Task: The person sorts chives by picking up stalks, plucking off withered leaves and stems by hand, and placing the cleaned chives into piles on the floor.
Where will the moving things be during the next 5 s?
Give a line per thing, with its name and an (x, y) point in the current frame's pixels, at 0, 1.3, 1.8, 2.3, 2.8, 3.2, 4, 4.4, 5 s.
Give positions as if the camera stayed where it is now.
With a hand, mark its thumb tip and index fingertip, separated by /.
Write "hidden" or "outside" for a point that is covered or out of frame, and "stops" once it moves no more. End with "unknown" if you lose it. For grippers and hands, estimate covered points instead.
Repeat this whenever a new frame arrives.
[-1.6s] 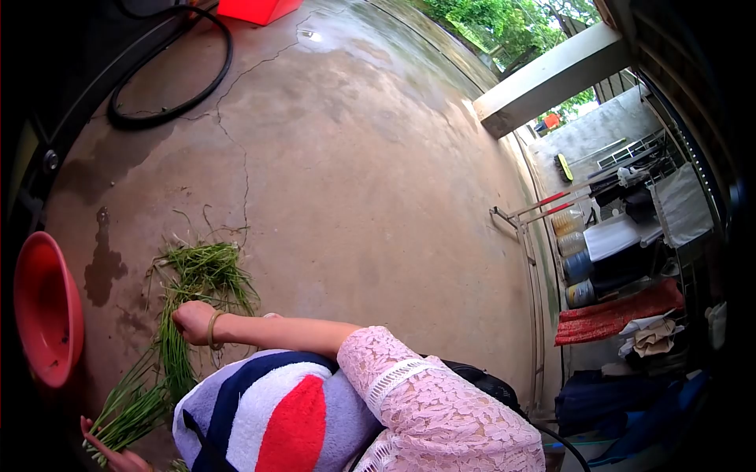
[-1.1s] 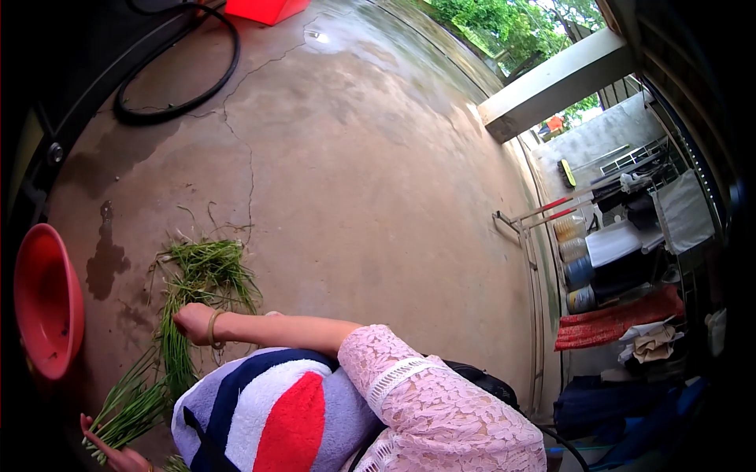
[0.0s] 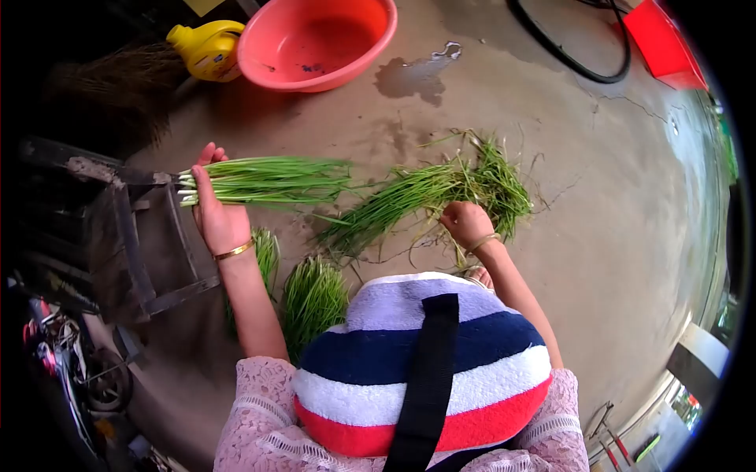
bunch of green chives: (262, 181) (304, 148) (317, 155) (331, 162) (330, 162) (338, 163) (311, 171) (319, 179) (330, 179)
left hand: (192, 170)/(209, 148) (208, 170)/(212, 148) unknown
right hand: (441, 220)/(447, 216) (437, 193)/(436, 192) (432, 195)/(432, 188) (412, 193)/(419, 164) (443, 170)/(433, 173) (477, 156)/(467, 157) (435, 181)/(434, 174) (439, 182)/(442, 165) (424, 194)/(429, 177)

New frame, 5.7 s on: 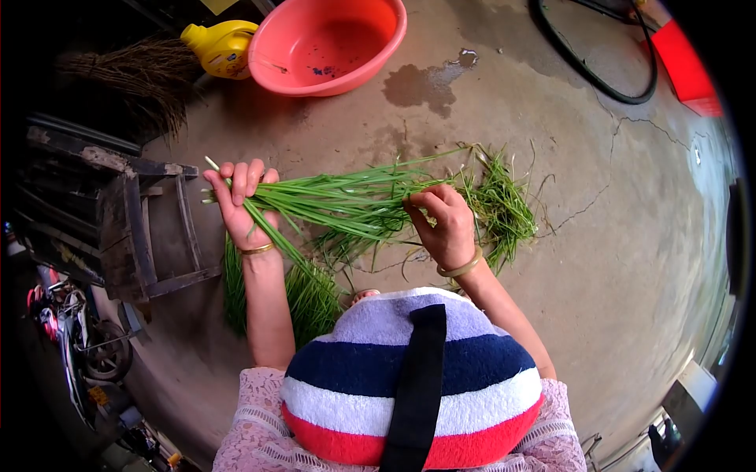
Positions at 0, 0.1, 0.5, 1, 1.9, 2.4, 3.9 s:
bunch of green chives: (305, 197) (304, 197) (302, 198) (288, 191) (318, 193) (310, 179) (330, 224)
right hand: (414, 208)/(415, 201) (414, 211)/(416, 203) (424, 201)/(430, 198) (426, 215)/(428, 207) (413, 200)/(411, 200) (476, 176)/(469, 174) (432, 237)/(436, 234)

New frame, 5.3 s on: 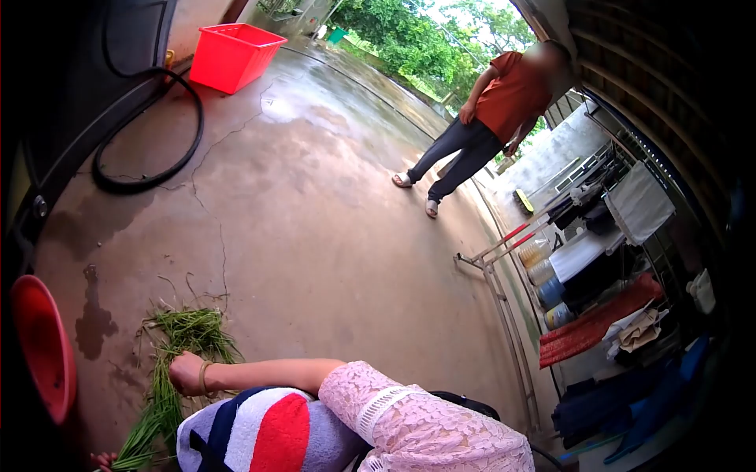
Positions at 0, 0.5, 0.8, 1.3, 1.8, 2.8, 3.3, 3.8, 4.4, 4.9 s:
bunch of green chives: (139, 439) (140, 431) (140, 432) (140, 434) (138, 435) (138, 447) (137, 445) (129, 458) outside outside
right hand: (187, 388)/(186, 386) (185, 386)/(182, 385) (185, 387)/(185, 385) (186, 390)/(187, 388) (189, 392)/(186, 390) (184, 397)/(181, 393) (182, 396)/(181, 394) (182, 389)/(180, 393) (179, 392)/(175, 388) (165, 396)/(157, 391)

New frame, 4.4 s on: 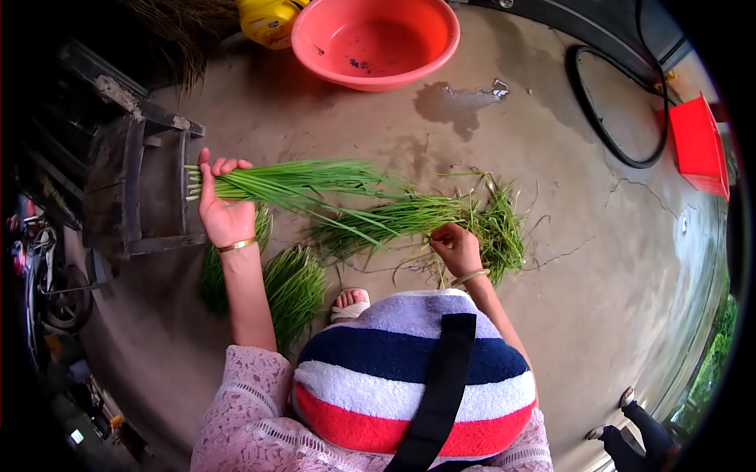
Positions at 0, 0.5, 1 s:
bunch of green chives: (283, 184) (291, 180) (324, 180)
left hand: (203, 169)/(205, 151) (208, 167)/(206, 152) (235, 163)/(234, 146)
right hand: (433, 242)/(436, 235) (427, 230)/(429, 218) (428, 221)/(437, 204)

